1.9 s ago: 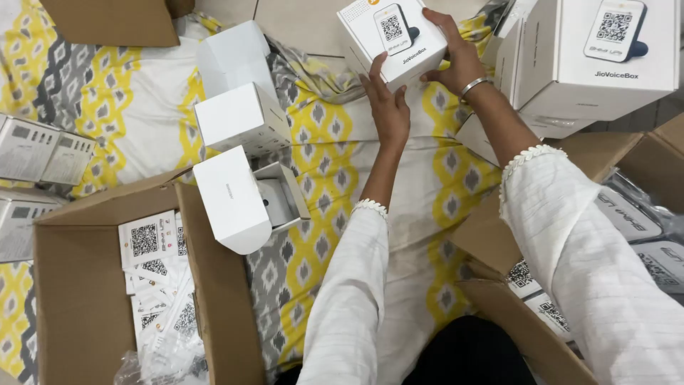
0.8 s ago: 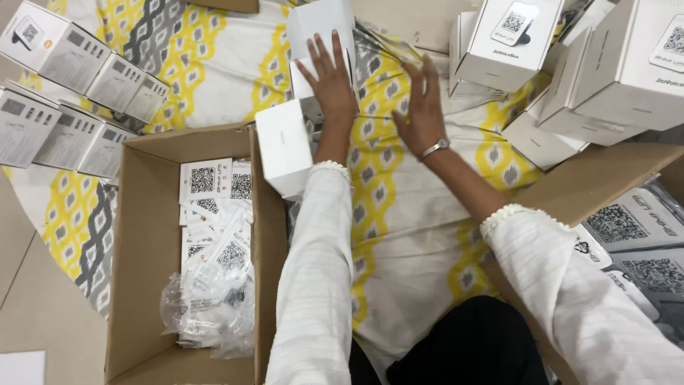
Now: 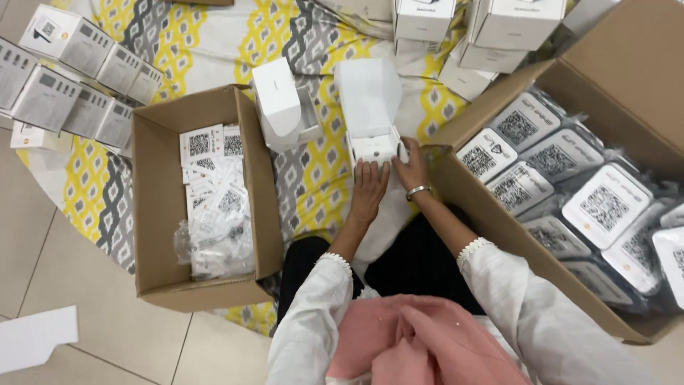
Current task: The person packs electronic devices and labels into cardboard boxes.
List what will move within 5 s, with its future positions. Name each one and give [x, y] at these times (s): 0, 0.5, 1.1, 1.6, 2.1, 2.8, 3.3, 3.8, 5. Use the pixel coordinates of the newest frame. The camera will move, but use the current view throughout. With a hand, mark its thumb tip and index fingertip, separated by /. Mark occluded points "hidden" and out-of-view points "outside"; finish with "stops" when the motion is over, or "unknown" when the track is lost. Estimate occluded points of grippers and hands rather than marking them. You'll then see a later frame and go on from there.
white JioVoiceBox box: [374, 144] [374, 193] [377, 194] [406, 221] [406, 221] [406, 221] [406, 221] [389, 210] [383, 205]
QR speaker device in plastic wrap: [606, 205] [606, 205] [606, 205] [606, 205] [604, 173] [431, 199] [405, 184] [387, 196] [397, 214]
left hand: [375, 183]/[385, 160] [391, 232]/[381, 216] [394, 226]/[380, 206] [483, 159]/[480, 150] [560, 164]/[539, 154] [404, 167]/[407, 167] [379, 166]/[382, 164] [388, 231]/[366, 198] [239, 169]/[236, 164]
right hand: [393, 156]/[402, 136] [387, 222]/[380, 211] [388, 221]/[381, 204] [504, 170]/[512, 148] [597, 185]/[621, 169] [470, 161]/[450, 145] [425, 188]/[421, 184] [406, 207]/[410, 200] [264, 210]/[255, 191]

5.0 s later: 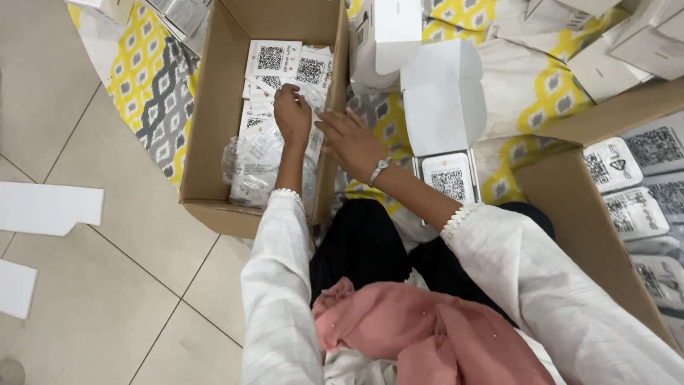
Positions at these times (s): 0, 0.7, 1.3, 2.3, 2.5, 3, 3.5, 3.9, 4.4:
QR code label card: [273, 58] [263, 49] [450, 163] [460, 183] [460, 181] [456, 190] hidden hidden hidden
left hand: [297, 97]/[296, 90] [264, 64]/[265, 57] [430, 170]/[422, 164] [414, 132]/[429, 127] [408, 143]/[424, 134] [407, 140]/[427, 133] [438, 154]/[431, 139] [427, 168]/[412, 164] [419, 165]/[405, 157]
right hand: [325, 150]/[321, 125] [313, 150]/[315, 144] [511, 162]/[522, 146] [454, 221]/[448, 186] [475, 206]/[469, 191] [519, 161]/[508, 150] [502, 159]/[493, 158] [455, 170]/[469, 156] [453, 167]/[461, 153]

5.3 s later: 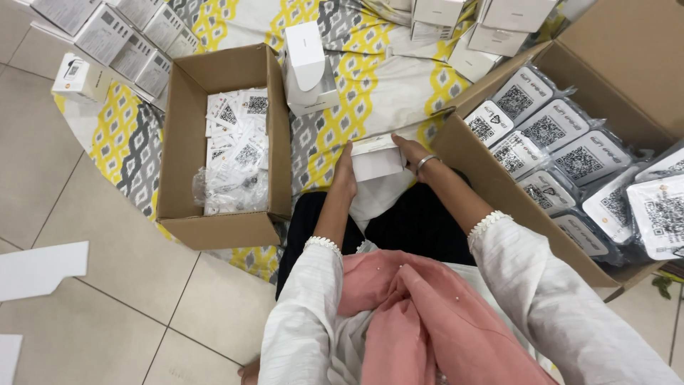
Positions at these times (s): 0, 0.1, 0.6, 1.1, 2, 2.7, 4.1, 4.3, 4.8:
white JioVoiceBox box: [376, 157] [375, 155] [376, 143] [381, 132] [406, 65] outside hidden hidden hidden
white JioVoiceBox box: [310, 75] [310, 75] [310, 75] [310, 75] [310, 75] [310, 75] [396, 133] stops
left hand: [350, 142]/[356, 144] [346, 138]/[355, 140] [343, 121]/[349, 127] [359, 125]/[353, 113] [392, 97]/[382, 55] outside [351, 36]/[359, 7] [390, 110]/[402, 92] [387, 154]/[393, 139]
right hand: [393, 135]/[391, 144] [391, 129]/[392, 141] [391, 112]/[391, 116] [396, 116]/[396, 108] [412, 97]/[429, 50] outside [381, 168]/[384, 163] [387, 176]/[395, 170] [389, 174]/[389, 165]

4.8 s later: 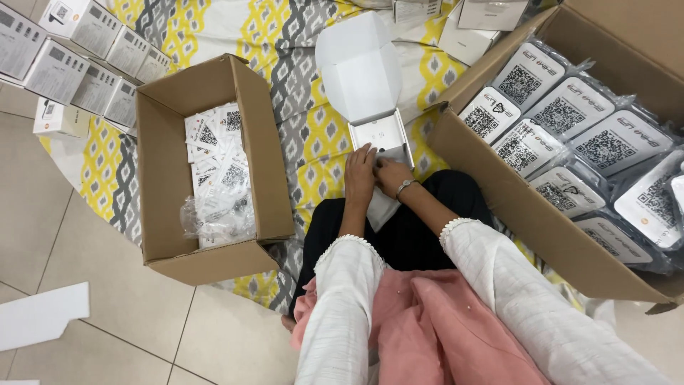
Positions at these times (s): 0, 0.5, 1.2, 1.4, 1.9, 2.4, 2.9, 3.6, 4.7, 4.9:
white JioVoiceBox box: [381, 141] [377, 141] [392, 146] [392, 146] [392, 146] [392, 146] [392, 146] [396, 143] [389, 140] [386, 140]
QR speaker device in plastic wrap: [683, 202] [683, 202] [683, 202] outside [654, 201] [508, 107] [391, 133] [398, 139] [392, 141] [390, 141]
left hand: [368, 164]/[373, 149] [369, 167]/[373, 146] [587, 98]/[591, 89] [663, 139]/[658, 132] [636, 178]/[624, 164] [472, 92]/[479, 94] [352, 122]/[359, 129] [388, 160]/[386, 146] [385, 173]/[367, 138] [385, 173]/[365, 140]
right hand: [375, 183]/[375, 172] [375, 185]/[374, 172] [610, 115]/[630, 89] outside outside [566, 97]/[598, 71] [407, 158]/[411, 149] [405, 165]/[401, 169] [406, 172]/[402, 123] [406, 170]/[400, 124]

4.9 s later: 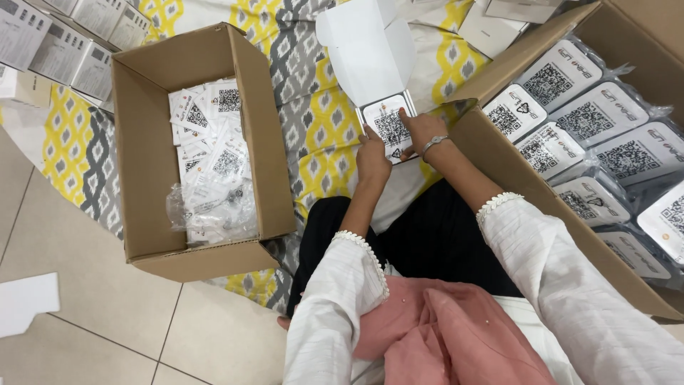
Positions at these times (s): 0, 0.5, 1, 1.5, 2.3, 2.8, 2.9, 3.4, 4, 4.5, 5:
white JioVoiceBox box: [388, 126] [394, 134] [398, 136] [398, 136] [398, 136] [400, 132] [401, 128] [400, 138] [404, 129] [408, 123] [408, 124]
QR code label card: hidden hidden hidden hidden [312, 101] [406, 137] [406, 132] [408, 136] [413, 139] stops
left hand: [383, 162]/[363, 125] [337, 141]/[337, 126] [230, 174]/[219, 163] [236, 170]/[233, 169] [295, 123]/[295, 126] [394, 154]/[378, 145] [378, 137]/[364, 128] [338, 87]/[355, 85] [343, 107]/[359, 90] [362, 93]/[375, 84] [376, 95]/[378, 91]
right hand: [406, 159]/[401, 109] [399, 141]/[400, 131] [246, 185]/[259, 183] [248, 183]/[259, 183] [340, 154]/[364, 122] [407, 164]/[410, 132] [404, 161]/[406, 128] [408, 171]/[396, 130] [443, 134]/[440, 129] [456, 108]/[446, 93] [451, 109]/[441, 99]

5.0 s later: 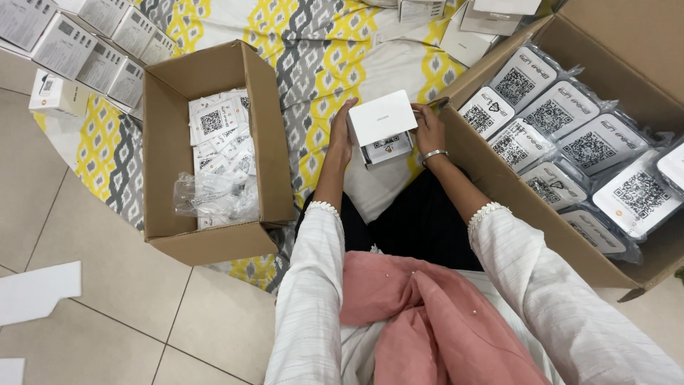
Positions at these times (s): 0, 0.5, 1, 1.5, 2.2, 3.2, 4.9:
white JioVoiceBox box: [383, 128] [375, 140] [370, 147] [364, 153] [368, 152] [371, 148] [371, 128]
left hand: [351, 100]/[356, 99] [356, 139]/[347, 136] [349, 145]/[342, 139] [336, 156]/[358, 156] [326, 130]/[338, 132] [338, 125]/[344, 126] [369, 145]/[350, 109]
right hand: [419, 115]/[411, 106] [398, 136]/[398, 128] [378, 147]/[391, 133] [378, 146]/[381, 140] [381, 120]/[378, 131] [386, 119]/[390, 125] [384, 144]/[383, 102]

